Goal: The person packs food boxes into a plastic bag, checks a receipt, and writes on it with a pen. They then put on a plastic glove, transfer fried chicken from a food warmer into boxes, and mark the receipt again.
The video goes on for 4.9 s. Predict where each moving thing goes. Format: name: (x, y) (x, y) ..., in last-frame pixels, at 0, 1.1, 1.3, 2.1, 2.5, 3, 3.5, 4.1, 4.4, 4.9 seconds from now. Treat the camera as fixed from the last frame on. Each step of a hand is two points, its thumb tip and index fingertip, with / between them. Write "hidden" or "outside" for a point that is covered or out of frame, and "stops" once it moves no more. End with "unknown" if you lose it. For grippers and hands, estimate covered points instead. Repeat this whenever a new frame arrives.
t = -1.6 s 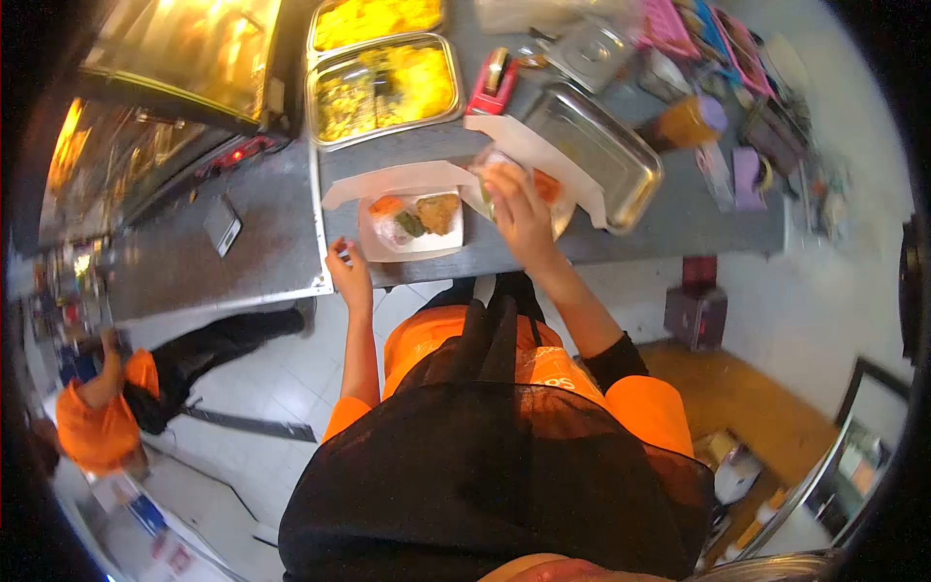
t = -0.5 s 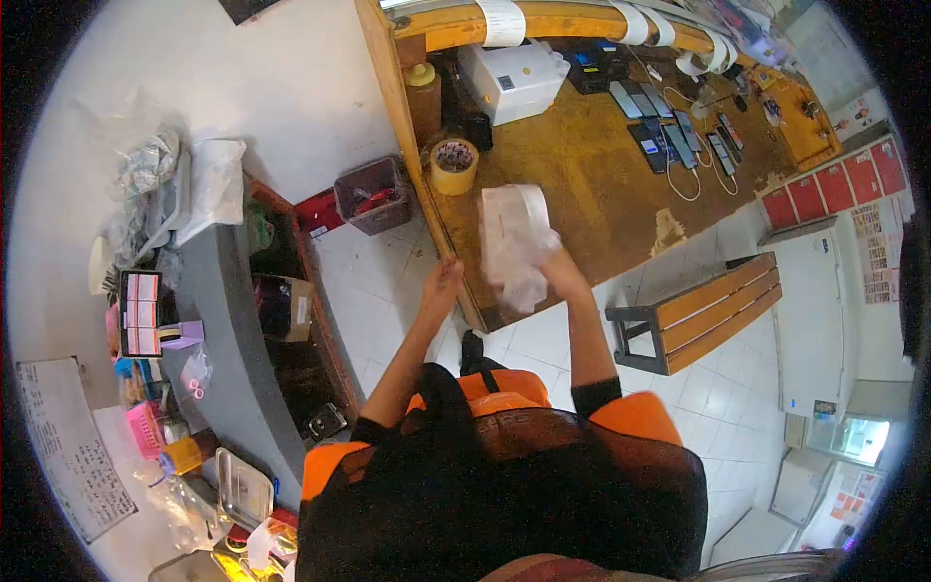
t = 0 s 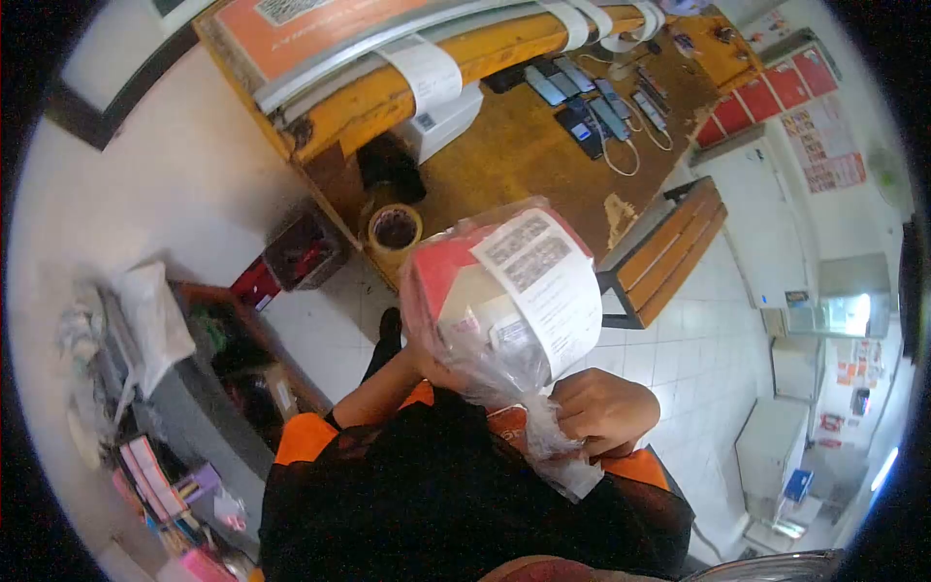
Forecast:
bagged food box with receipt: (502, 303) hidden (104, 61) hidden hidden hidden hidden hidden hidden hidden
long paper receipt: (428, 70) (428, 70) (428, 70) (428, 70) (358, 290) (304, 519) (308, 554) (263, 569) (205, 537) (183, 521)
left hand: (459, 312)/(460, 276) (369, 157)/(359, 89) (225, 121)/(209, 61) (153, 559)/(68, 461) (270, 370)/(295, 315) outside outside outside outside/(153, 576) outside/(149, 564)
right hand: (577, 457)/(577, 432) (527, 281)/(541, 164) (528, 88)/(509, 67) (463, 39)/(500, 27) (336, 371)/(302, 297) outside (367, 527)/(356, 535) (323, 570)/(317, 569) (238, 528)/(231, 530) (192, 509)/(171, 525)

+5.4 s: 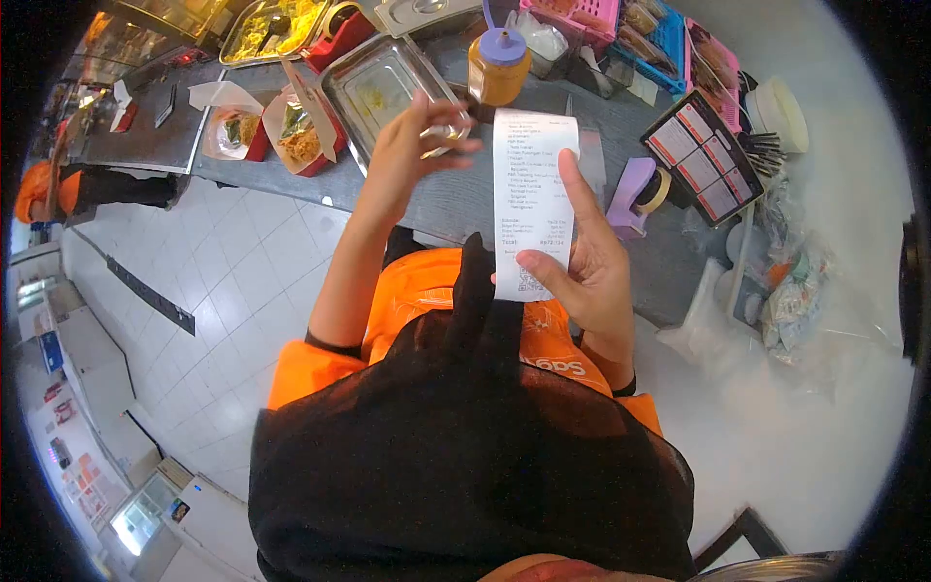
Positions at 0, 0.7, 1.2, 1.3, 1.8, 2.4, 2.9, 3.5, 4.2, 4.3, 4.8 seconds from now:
red and white food box: (303, 131) (303, 131) (305, 130) (303, 143) (284, 156) (290, 167) (272, 162) (290, 162) (313, 160) (313, 162) (321, 159)
long paper receipt: (534, 204) (574, 149) stops
empty steel tray: (381, 99) (381, 99) (390, 106) (402, 120) (421, 129) stops
left hand: (424, 99)/(458, 110) (419, 205)/(407, 192) (308, 172)/(297, 158) (292, 186)/(285, 166) (243, 170)/(252, 160) (265, 181)/(273, 196) (257, 153)/(261, 146) (278, 139)/(278, 139) (267, 149)/(265, 154) (271, 150)/(272, 155) (296, 161)/(296, 163)
right hand: (525, 259)/(556, 163) (564, 170)/(584, 147) (445, 154)/(451, 157) (457, 165)/(462, 167) (341, 188)/(365, 154) (314, 174)/(340, 186) (302, 137)/(318, 132) (320, 120)/(337, 116) (649, 252)/(645, 248) (634, 255)/(631, 253) (362, 145)/(367, 135)

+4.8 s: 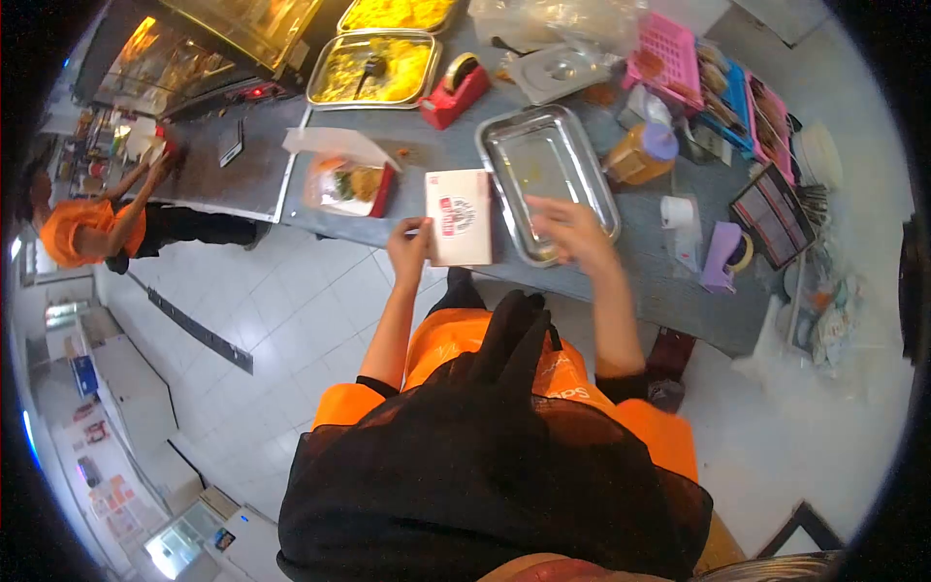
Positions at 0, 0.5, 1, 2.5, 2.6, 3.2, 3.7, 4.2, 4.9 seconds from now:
red and white food box: (348, 183) (348, 183) (339, 192) (353, 190) (354, 189) (357, 184) (366, 180) (366, 182) (384, 180)
left hand: (428, 220)/(424, 220) (426, 222)/(426, 226) (295, 186)/(312, 182) (310, 186)/(310, 176) (309, 185)/(308, 174) (319, 161)/(318, 159) (334, 179)/(335, 179) (339, 178)/(344, 163) (371, 170)/(382, 174)
right hand: (541, 221)/(535, 207) (450, 194)/(458, 169) (332, 225)/(335, 189) (370, 185)/(388, 170) (378, 182)/(391, 169) (403, 114)/(424, 111) (429, 119)/(429, 117) (379, 176)/(393, 156) (406, 180)/(431, 162)

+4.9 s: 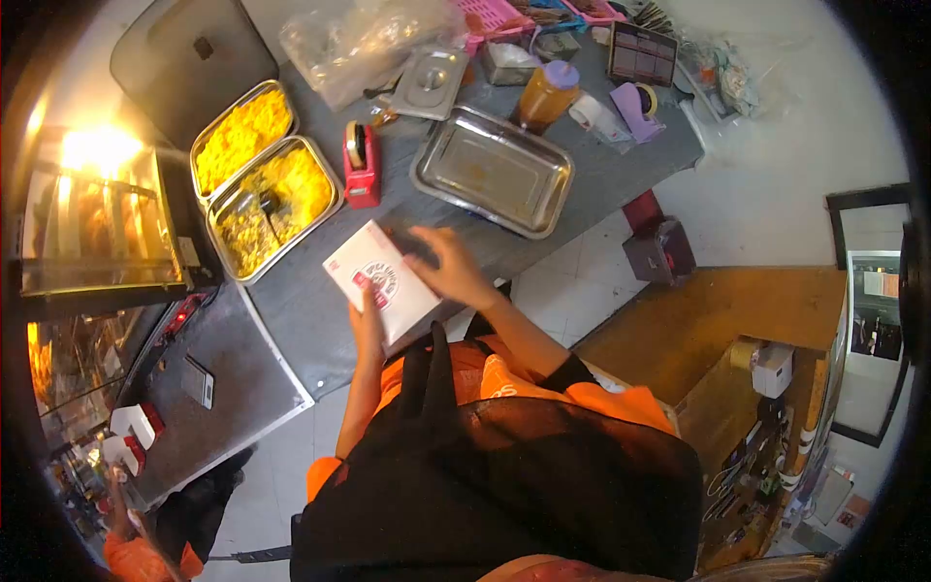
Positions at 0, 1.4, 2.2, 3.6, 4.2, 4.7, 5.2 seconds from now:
long paper receipt: (588, 112) (618, 204) (625, 141) (385, 276) (381, 281) (375, 271) (381, 283)
left hand: (366, 282)/(372, 279) (645, 185)/(635, 180) (687, 169)/(637, 108) (390, 321)/(360, 307) (398, 309)/(359, 271) (391, 316)/(357, 272) (383, 301)/(358, 271)
right hand: (417, 260)/(421, 228) (669, 132)/(659, 133) (673, 138)/(673, 131) (352, 237)/(289, 218) (384, 273)/(355, 236) (366, 319)/(375, 307) (476, 245)/(478, 217)

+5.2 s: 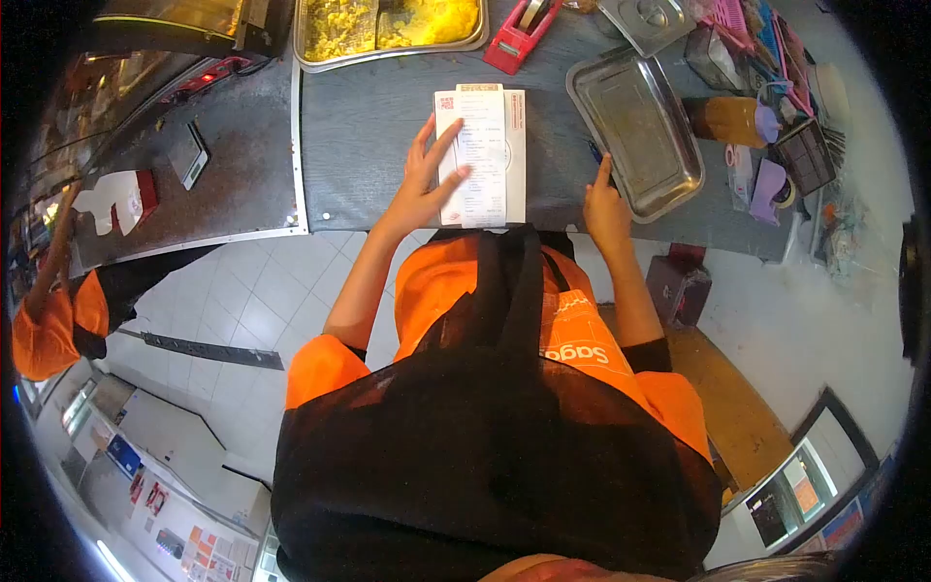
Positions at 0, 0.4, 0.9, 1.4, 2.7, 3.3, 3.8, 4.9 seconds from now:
red and white food box: (482, 157) (482, 157) (482, 157) (482, 157) (482, 157) (482, 157) (482, 157) (731, 236)
long paper receipt: (482, 154) (482, 154) (482, 154) (482, 154) (482, 154) (482, 154) (482, 154) (735, 240)
blue pen: (596, 154) (596, 155) (576, 186) (528, 187) (533, 203) (535, 206) (544, 220) (559, 163)
left hand: (472, 180)/(463, 128) (489, 202)/(479, 142) (494, 217)/(462, 143) (495, 217)/(458, 140) (495, 220)/(456, 142) (493, 219)/(457, 144) (493, 216)/(457, 143) (728, 231)/(709, 209)
right hand: (586, 184)/(606, 160) (583, 172)/(599, 147) (582, 159)/(576, 154) (491, 165)/(492, 148) (495, 176)/(505, 175) (502, 177)/(511, 182) (517, 187)/(527, 193) (754, 261)/(743, 232)

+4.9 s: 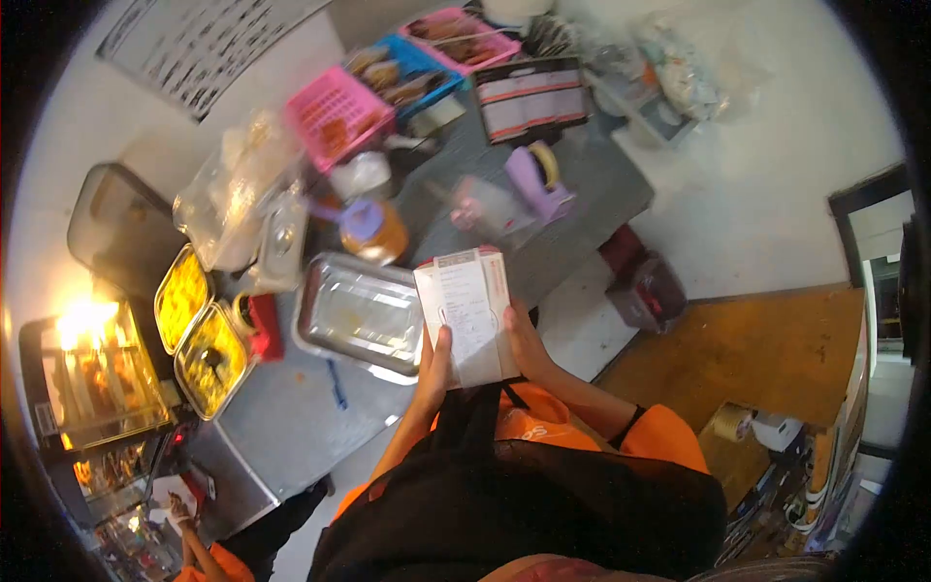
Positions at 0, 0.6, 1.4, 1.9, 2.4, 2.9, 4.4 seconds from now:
red and white food box: (465, 316) (488, 250) stops
long paper receipt: (468, 317) (485, 250) stops
clear plastic bag: hidden (662, 173) (682, 164) (787, 172) (654, 187) (546, 191) (497, 206)
left hand: (436, 330)/(434, 314) (476, 253)/(451, 254) (692, 187)/(694, 150) (669, 191)/(670, 152) (619, 137)/(670, 145) (516, 247)/(526, 235) (458, 256)/(452, 254)
right hand: (501, 311)/(484, 291) (687, 170)/(686, 163) (702, 166)/(698, 158) (787, 156)/(779, 150) (693, 171)/(686, 165) (564, 147)/(553, 127) (548, 129)/(545, 119)

